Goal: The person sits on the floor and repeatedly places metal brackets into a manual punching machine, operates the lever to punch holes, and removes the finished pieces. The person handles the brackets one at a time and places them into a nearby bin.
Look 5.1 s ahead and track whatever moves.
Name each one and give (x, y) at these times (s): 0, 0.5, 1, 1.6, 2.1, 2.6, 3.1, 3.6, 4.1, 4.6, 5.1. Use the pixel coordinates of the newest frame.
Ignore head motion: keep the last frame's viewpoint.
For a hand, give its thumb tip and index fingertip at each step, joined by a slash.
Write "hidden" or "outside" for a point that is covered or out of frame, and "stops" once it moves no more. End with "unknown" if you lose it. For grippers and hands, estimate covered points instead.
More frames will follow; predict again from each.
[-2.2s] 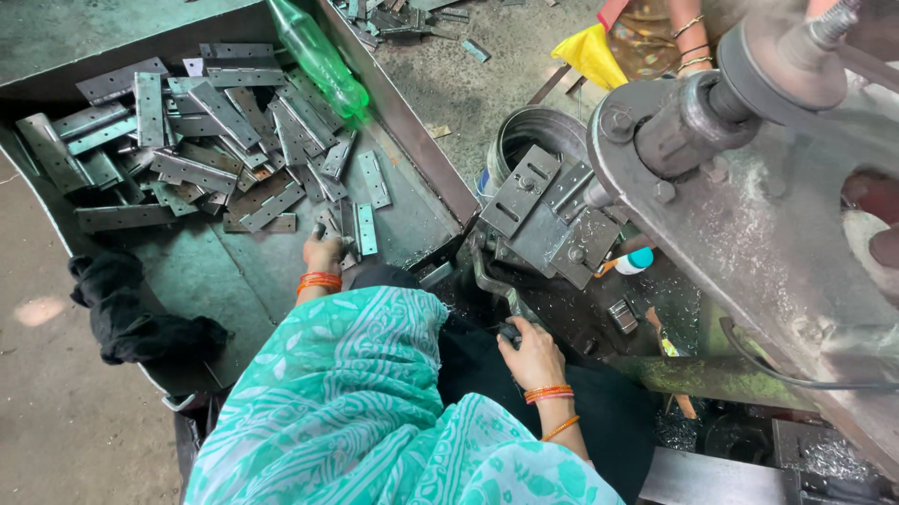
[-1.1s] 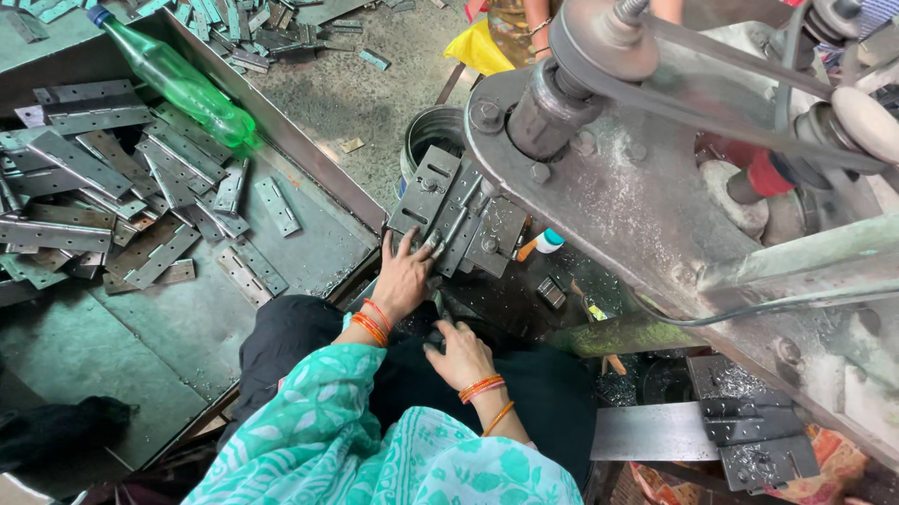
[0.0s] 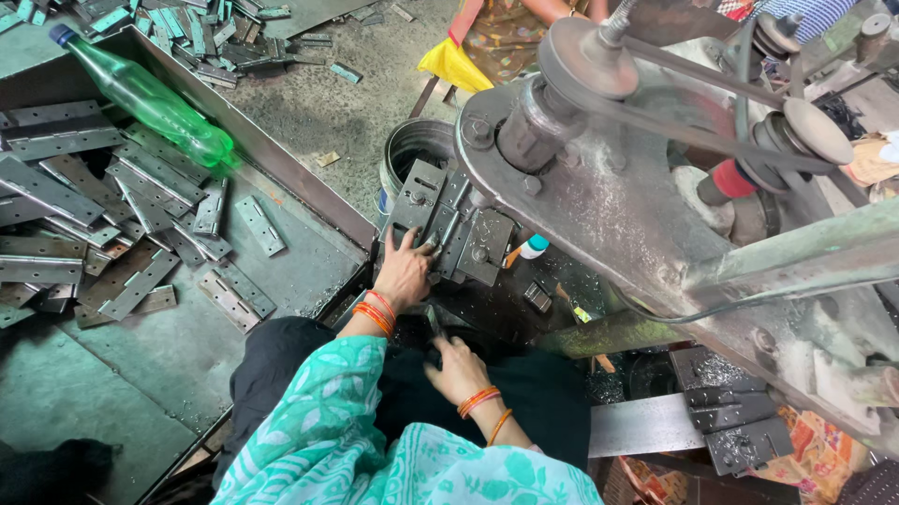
metal machine lever with black grip: (434, 321) (430, 321) (433, 333) (431, 335) (434, 324) (432, 319) (432, 333) (431, 334) (426, 340) (432, 316) (432, 317)
left hand: (424, 280)/(430, 257) (423, 279)/(424, 263) (430, 281)/(432, 264) (432, 280)/(430, 267) (427, 280)/(427, 270) (427, 276)/(430, 265) (427, 274)/(433, 257) (426, 277)/(430, 265) (419, 276)/(423, 263) (428, 255)/(429, 251) (429, 255)/(430, 249)
right hand: (428, 370)/(434, 344) (426, 369)/(430, 341) (427, 385)/(430, 357) (426, 383)/(427, 358) (429, 369)/(431, 346) (432, 361)/(431, 339) (424, 377)/(429, 350) (420, 389)/(422, 365) (420, 382)/(421, 357) (433, 355)/(436, 333) (432, 360)/(433, 338)

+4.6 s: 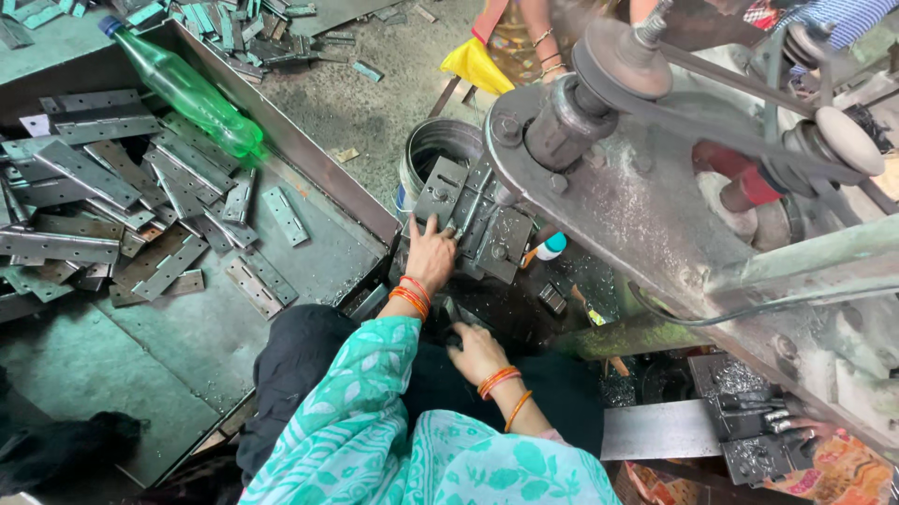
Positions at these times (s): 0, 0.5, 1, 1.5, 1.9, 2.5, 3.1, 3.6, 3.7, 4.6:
steel hinge with holes: (469, 216) (468, 216) (469, 217) (468, 216) (475, 206) (474, 204) (465, 223) (462, 246) (453, 253) (458, 235)
metal machine lever with black grip: (451, 310) (451, 311) (450, 315) (445, 326) (444, 334) (441, 338) (451, 312) (452, 316) (456, 326) (456, 326)
left hand: (449, 249)/(449, 246) (450, 250)/(450, 244) (452, 250)/(451, 245) (451, 248)/(452, 242) (462, 238)/(459, 235) (463, 227)/(460, 221) (450, 263)/(446, 253) (443, 277)/(446, 262) (441, 278)/(446, 257) (445, 284)/(446, 254)
right hand: (451, 349)/(453, 327) (449, 353)/(450, 332) (445, 353)/(449, 330) (437, 370)/(440, 345) (432, 382)/(436, 356) (432, 383)/(435, 356) (448, 343)/(447, 325) (445, 340)/(458, 319) (463, 326)/(471, 306) (456, 291)/(458, 274)

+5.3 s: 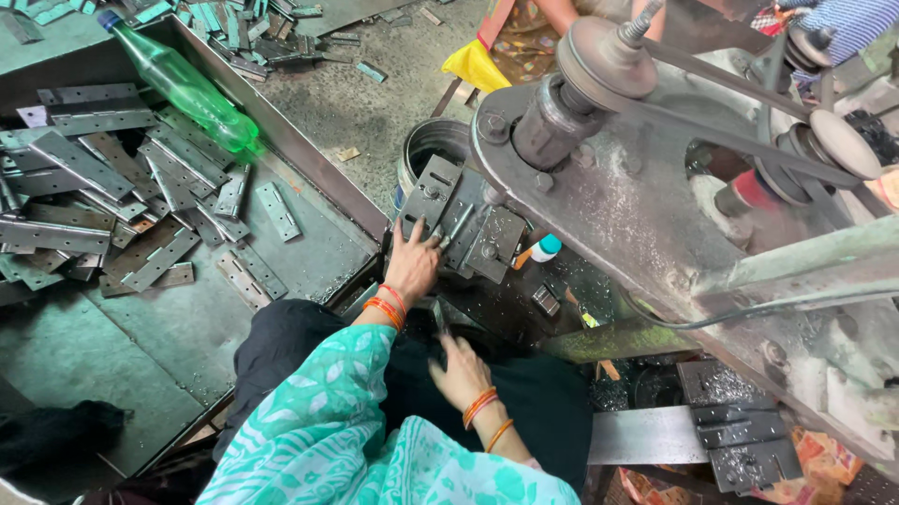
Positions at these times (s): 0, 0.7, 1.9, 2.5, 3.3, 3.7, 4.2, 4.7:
steel hinge with holes: (458, 227) (461, 209) (467, 205) (468, 206) (466, 195) stops
metal machine lever with black grip: (440, 317) (433, 318) (438, 316) (431, 337) (435, 323) (430, 330) (433, 323) (432, 323)
left hand: (436, 260)/(439, 248) (445, 241)/(445, 235) (449, 234)/(450, 229) (446, 239)/(452, 227) (452, 224)/(450, 225) stops
right hand: (433, 365)/(440, 338) (429, 366)/(436, 337) (429, 360)/(436, 334) (417, 390)/(423, 358) (425, 371)/(432, 343) (420, 373)/(427, 346) (428, 370)/(429, 344) (426, 367)/(430, 343)

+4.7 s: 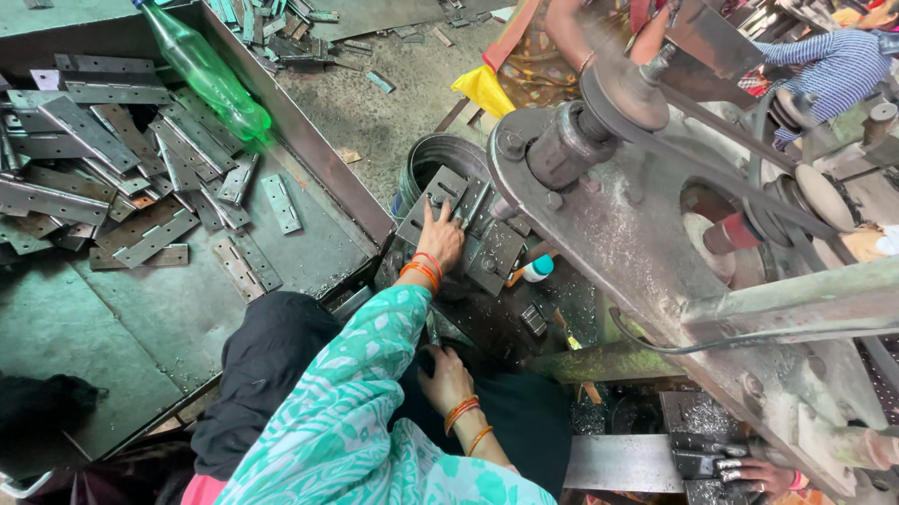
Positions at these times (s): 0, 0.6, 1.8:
steel hinge with holes: (247, 265) (247, 265) (247, 288)
metal machine lever with black grip: (431, 328) (442, 331) (442, 313)
left hand: (459, 240)/(456, 234) (412, 233)/(411, 212) (252, 305)/(218, 275)
right hand: (420, 372)/(426, 348) (430, 370)/(438, 344) (443, 353)/(452, 336)

